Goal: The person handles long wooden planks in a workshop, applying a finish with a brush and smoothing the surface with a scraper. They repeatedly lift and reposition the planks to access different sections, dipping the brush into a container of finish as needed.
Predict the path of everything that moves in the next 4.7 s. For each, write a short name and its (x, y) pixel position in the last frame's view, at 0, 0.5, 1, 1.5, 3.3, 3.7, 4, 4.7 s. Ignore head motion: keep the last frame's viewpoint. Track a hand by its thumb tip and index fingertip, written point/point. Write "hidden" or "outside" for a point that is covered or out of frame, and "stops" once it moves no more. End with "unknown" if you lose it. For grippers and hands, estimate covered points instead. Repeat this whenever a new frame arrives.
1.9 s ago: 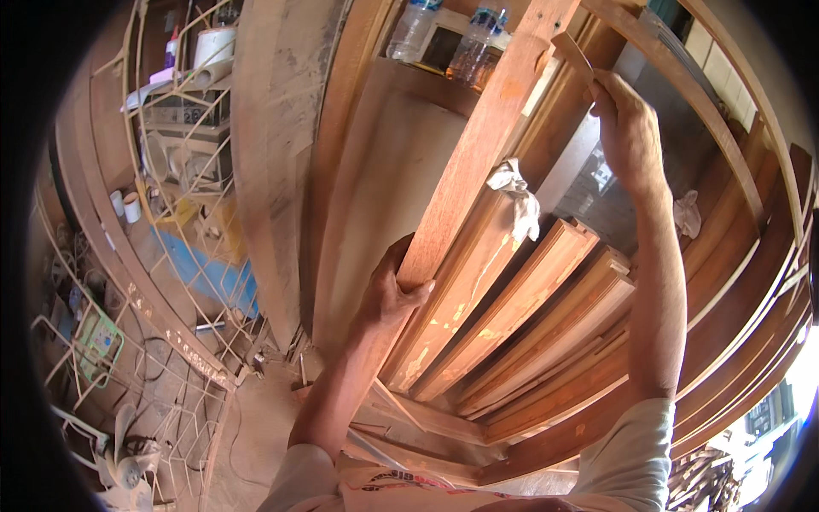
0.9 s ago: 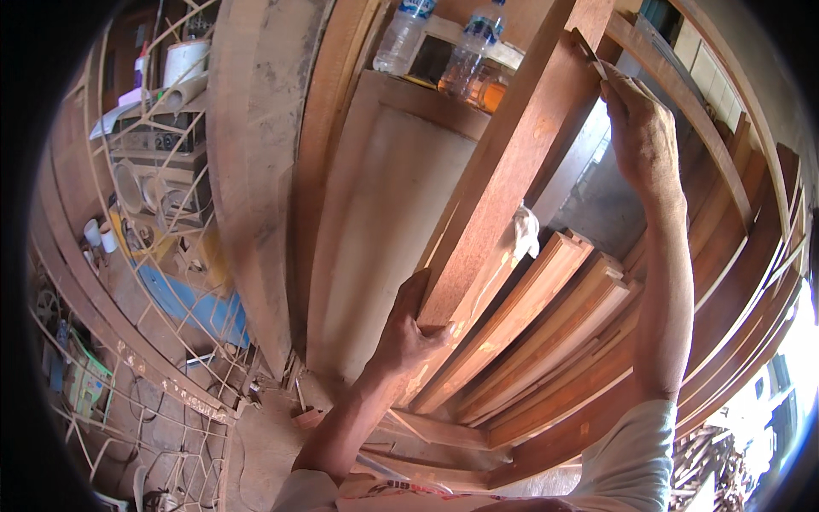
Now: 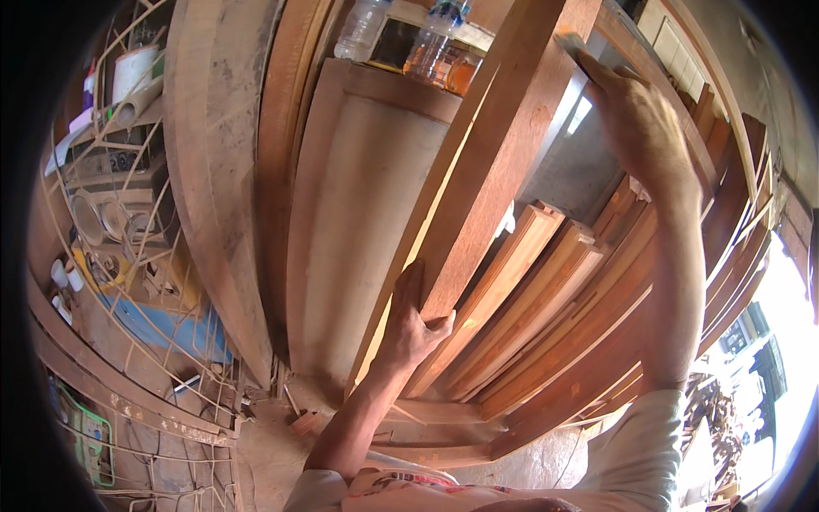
metal putty knife: (580, 56) (552, 157) (562, 234) (462, 438) (392, 470) (372, 462) (365, 451) (348, 441)
left hand: (451, 314)/(420, 262) (447, 314)/(417, 263) (447, 309)/(426, 265) (459, 290)/(439, 248) (440, 282)/(427, 259) (437, 285)/(437, 222) (443, 292)/(449, 224) (432, 288)/(448, 226)
right hand: (606, 88)/(587, 58) (565, 188)/(556, 154) (568, 278)/(563, 244) (459, 440)/(452, 430) (389, 480)/(386, 468) (364, 467)/(368, 457) (358, 457)/(359, 448) (338, 441)/(348, 438)

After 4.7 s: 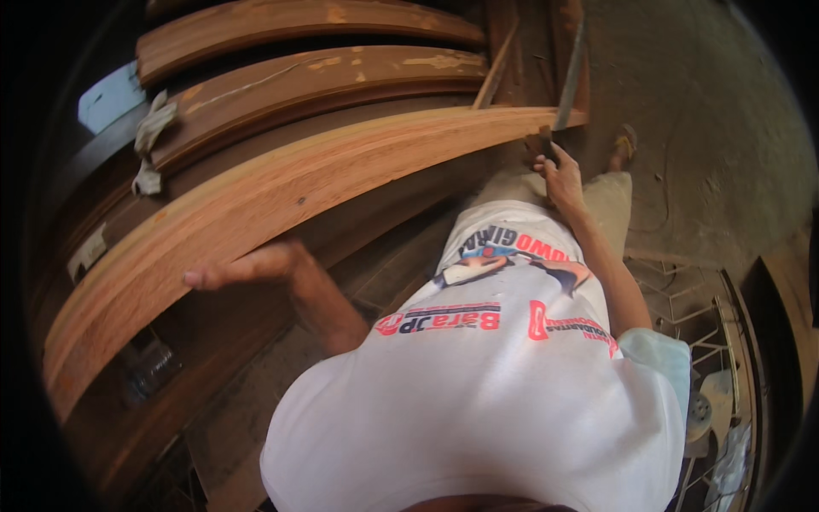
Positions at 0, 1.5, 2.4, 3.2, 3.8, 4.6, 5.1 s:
metal putty knife: (548, 146) (535, 156) (551, 136) (533, 116) (526, 115) (544, 146) (536, 147)
left hand: (197, 297)/(167, 244) (203, 272)/(161, 229) (205, 276)/(164, 231) (205, 272)/(164, 245) (204, 275)/(167, 251) (208, 275)/(164, 239) (210, 271)/(164, 236)
right hand: (548, 161)/(543, 144) (543, 171)/(541, 146) (563, 144)/(560, 133) (546, 121)/(543, 116) (540, 117)/(540, 114) (546, 158)/(546, 147) (535, 159)/(538, 146)

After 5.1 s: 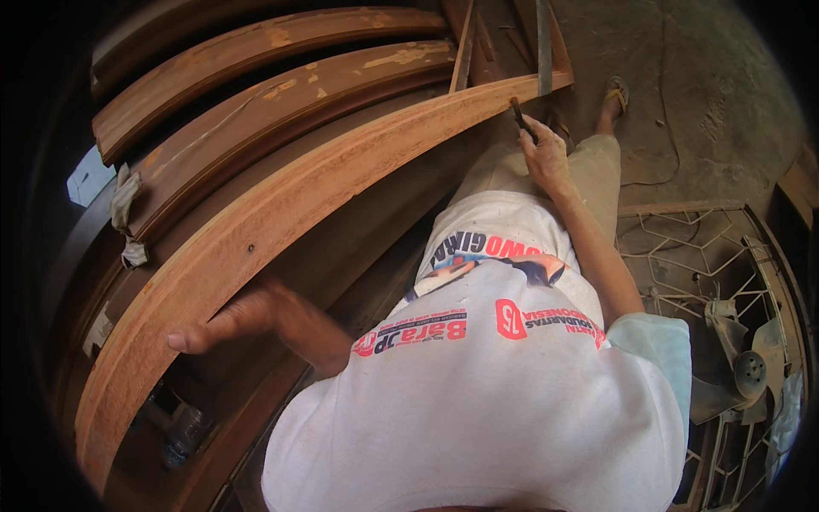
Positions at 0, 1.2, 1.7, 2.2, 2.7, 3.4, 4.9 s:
metal putty knife: (521, 118) (534, 130) (636, 85) hidden hidden hidden hidden
left hand: (182, 343)/(151, 309) (176, 342)/(146, 298) (221, 351)/(183, 298) (138, 315)/(144, 369) outside outside unknown
right hand: (523, 132)/(523, 116) (547, 143)/(540, 130) (635, 97)/(628, 92) unknown

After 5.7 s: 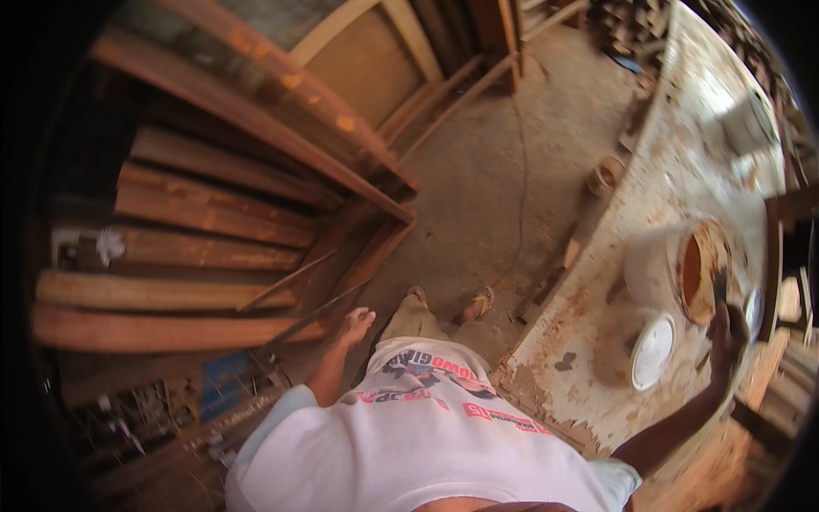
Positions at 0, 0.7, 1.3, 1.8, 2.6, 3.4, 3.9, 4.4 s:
metal putty knife: (719, 287) (371, 246) (161, 353) (153, 339) (163, 340) (170, 344) (174, 340) (200, 348)
left hand: (373, 314)/(366, 310) (335, 384)/(338, 383) (298, 387)/(299, 384) (334, 446)/(340, 445) (257, 410)/(261, 408) (240, 374)/(244, 379) (238, 361)/(243, 362) (200, 340)/(204, 329)
right hand: (721, 303)/(715, 312) (380, 272)/(390, 254) (165, 358)/(165, 348) (160, 336)/(149, 338) (176, 348)/(161, 345) (183, 353)/(167, 346) (189, 351)/(173, 343) (205, 359)/(200, 344)

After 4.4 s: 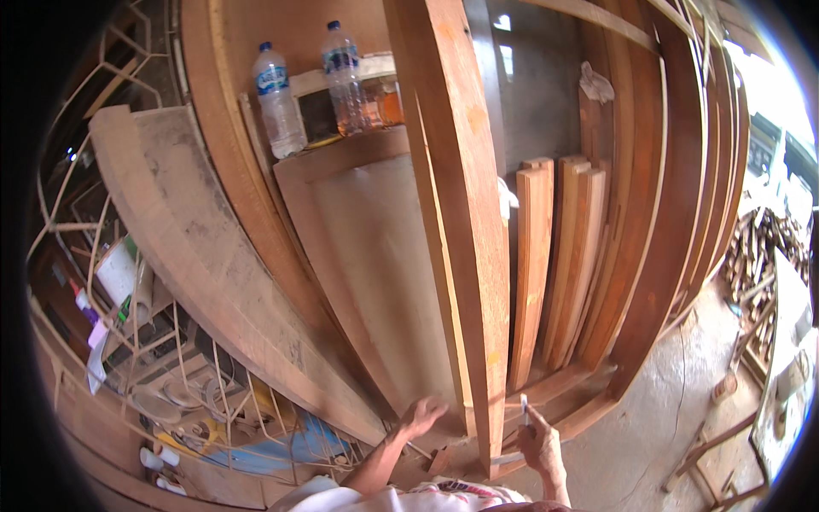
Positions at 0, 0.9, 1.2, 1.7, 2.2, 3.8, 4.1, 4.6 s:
metal putty knife: (526, 411) (548, 481) (536, 503) (494, 501) (481, 478) (475, 472) stops
left hand: (444, 404)/(437, 396) (472, 254)/(443, 204) (564, 373)/(579, 322) (500, 461)/(513, 444) (473, 455)/(496, 441) (469, 449)/(487, 447) stops
right hand: (525, 428)/(528, 406) (543, 489)/(543, 482) (536, 505)/(536, 498) (497, 500)/(498, 498) (476, 479)/(480, 480) (460, 478)/(482, 470) stops

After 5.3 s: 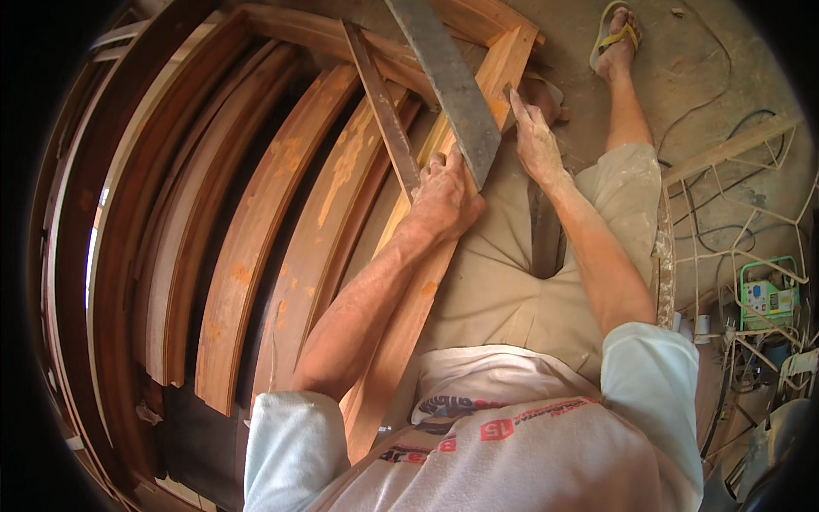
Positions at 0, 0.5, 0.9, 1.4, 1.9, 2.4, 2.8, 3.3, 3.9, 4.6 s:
metal putty knife: (511, 97) (534, 102) (528, 105) (520, 118) (542, 49) (537, 52) (530, 52) (530, 48) (531, 58) (569, 75)
right hand: (524, 127)/(514, 92) (547, 118)/(543, 111) (538, 117)/(537, 117) (531, 122)/(529, 128) (545, 58)/(543, 50) (543, 59)/(540, 50) (536, 63)/(533, 50) (536, 55)/(532, 49) (539, 65)/(532, 52) (576, 84)/(572, 72)

